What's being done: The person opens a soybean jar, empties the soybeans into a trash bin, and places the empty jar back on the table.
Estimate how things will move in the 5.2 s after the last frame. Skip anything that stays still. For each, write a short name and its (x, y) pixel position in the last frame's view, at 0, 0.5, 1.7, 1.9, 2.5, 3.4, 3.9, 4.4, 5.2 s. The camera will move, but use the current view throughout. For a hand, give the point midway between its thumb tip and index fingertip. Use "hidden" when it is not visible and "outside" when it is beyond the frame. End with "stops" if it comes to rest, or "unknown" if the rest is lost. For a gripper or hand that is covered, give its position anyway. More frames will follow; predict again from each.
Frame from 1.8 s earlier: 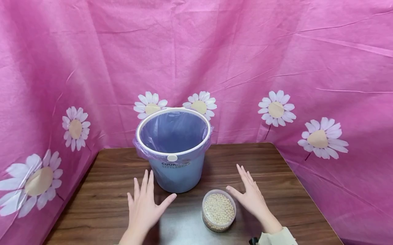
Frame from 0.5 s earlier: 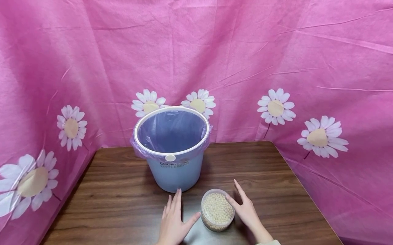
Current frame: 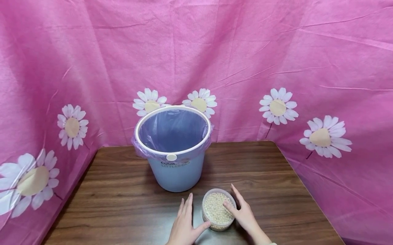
clear plastic jar: (219, 212) (219, 212) (217, 212) (217, 209) (216, 200) (213, 196) (211, 197) (210, 196) (213, 207)
round translucent plastic lid: (219, 207) (219, 207) (218, 206) (217, 204) (218, 196) (213, 192) (212, 192) (210, 192) (213, 197)
yellow soybeans: (218, 210) (218, 210) (217, 209) (217, 206) (217, 198) (213, 195) (211, 196) (210, 196) (212, 205)
left hand: (204, 209) (209, 211) (212, 213) (211, 210) (211, 203) (213, 199) (212, 199) (211, 199) (212, 204)
right hand: (233, 196) (230, 202) (226, 207) (226, 207) (226, 202) (221, 197) (220, 198) (218, 197) (221, 200)

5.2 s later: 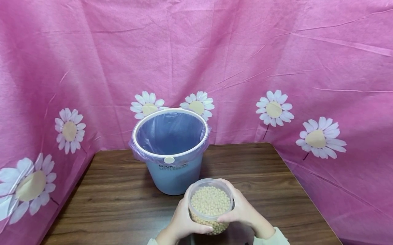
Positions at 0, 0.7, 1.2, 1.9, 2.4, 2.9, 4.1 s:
clear plastic jar: (211, 208) (207, 198) (208, 203) (205, 204) (199, 201) (188, 195) (167, 172)
round translucent plastic lid: (211, 199) (207, 192) (209, 196) (207, 193) (216, 186) (228, 181) (239, 193)
yellow soybeans: (210, 206) (206, 197) (207, 202) (205, 201) (199, 200) (187, 195) (167, 172)
left hand: (210, 205) (208, 201) (208, 205) (206, 204) (199, 203) (186, 198) (165, 173)
right hand: (219, 201) (218, 196) (219, 199) (217, 195) (226, 189) (239, 187) (249, 197)

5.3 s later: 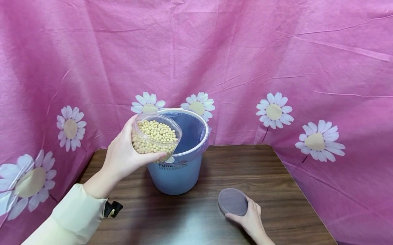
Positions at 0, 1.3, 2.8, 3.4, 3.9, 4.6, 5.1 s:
clear plastic jar: (156, 137) (159, 128) stops
yellow soybeans: (155, 138) (158, 130) (158, 131) (159, 131) stops
left hand: (156, 133) (160, 125) (161, 127) stops
right hand: (243, 209) (239, 180) (209, 123) (202, 124) stops

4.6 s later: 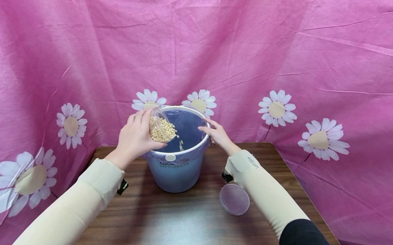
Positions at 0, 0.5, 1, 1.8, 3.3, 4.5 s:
clear plastic jar: (158, 126) (158, 125) (157, 124) (156, 123) (154, 121) (153, 118)

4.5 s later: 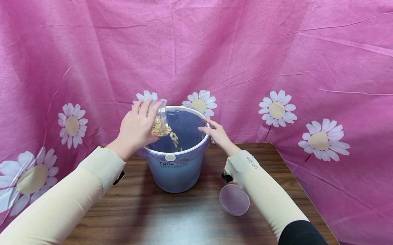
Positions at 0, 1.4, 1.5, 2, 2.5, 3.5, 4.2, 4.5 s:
clear plastic jar: (154, 118) (156, 118) (157, 118) (159, 117) (160, 116) (164, 117) (163, 119) (166, 120)
left hand: (161, 120) (165, 120) (165, 121) (166, 118) (167, 117) (172, 120) stops

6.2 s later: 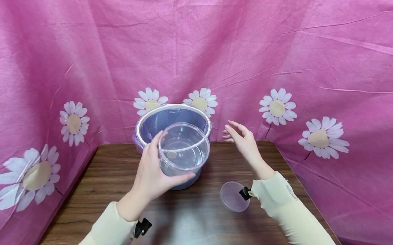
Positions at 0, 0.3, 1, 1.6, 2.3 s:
clear plastic jar: (183, 152) (196, 170) (205, 190) (211, 206) (216, 212)
left hand: (182, 154) (194, 172) (205, 195) (212, 211) (218, 216)
right hand: (231, 124) (238, 133) (250, 146) (256, 157) (252, 163)

